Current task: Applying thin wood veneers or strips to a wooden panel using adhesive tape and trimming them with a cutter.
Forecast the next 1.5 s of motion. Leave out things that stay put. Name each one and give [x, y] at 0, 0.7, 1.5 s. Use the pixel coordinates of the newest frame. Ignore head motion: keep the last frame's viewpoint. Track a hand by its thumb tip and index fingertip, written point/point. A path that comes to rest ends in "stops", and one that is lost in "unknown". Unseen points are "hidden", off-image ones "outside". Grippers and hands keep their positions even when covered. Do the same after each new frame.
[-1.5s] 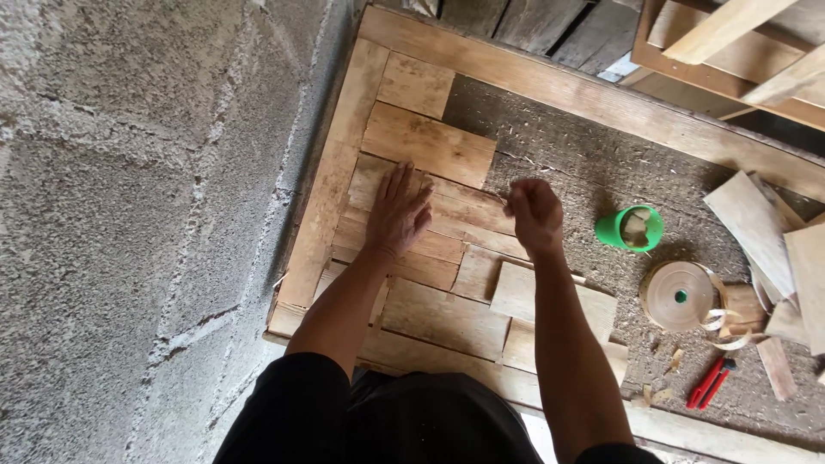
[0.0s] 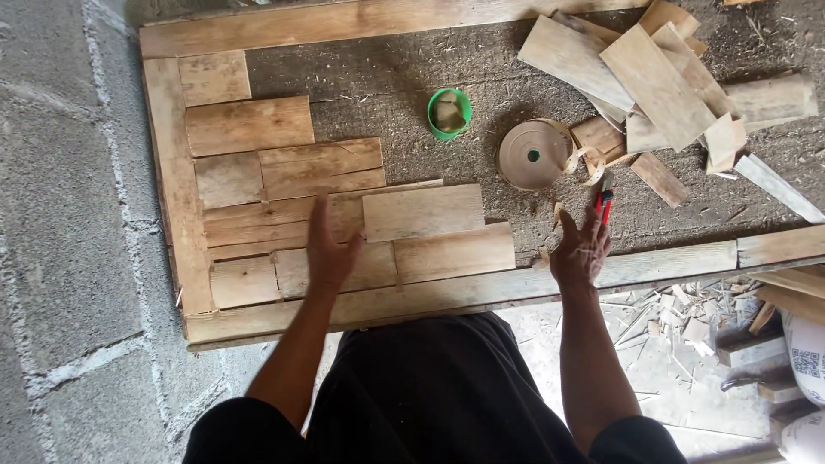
small scrap of brown paper tape: [558, 214] [501, 201] [465, 151]
left hand: [365, 227]/[324, 194] [497, 212]/[487, 199] [457, 153]/[453, 151]
right hand: [568, 233]/[562, 215] [524, 205]/[518, 200] [465, 154]/[466, 151]

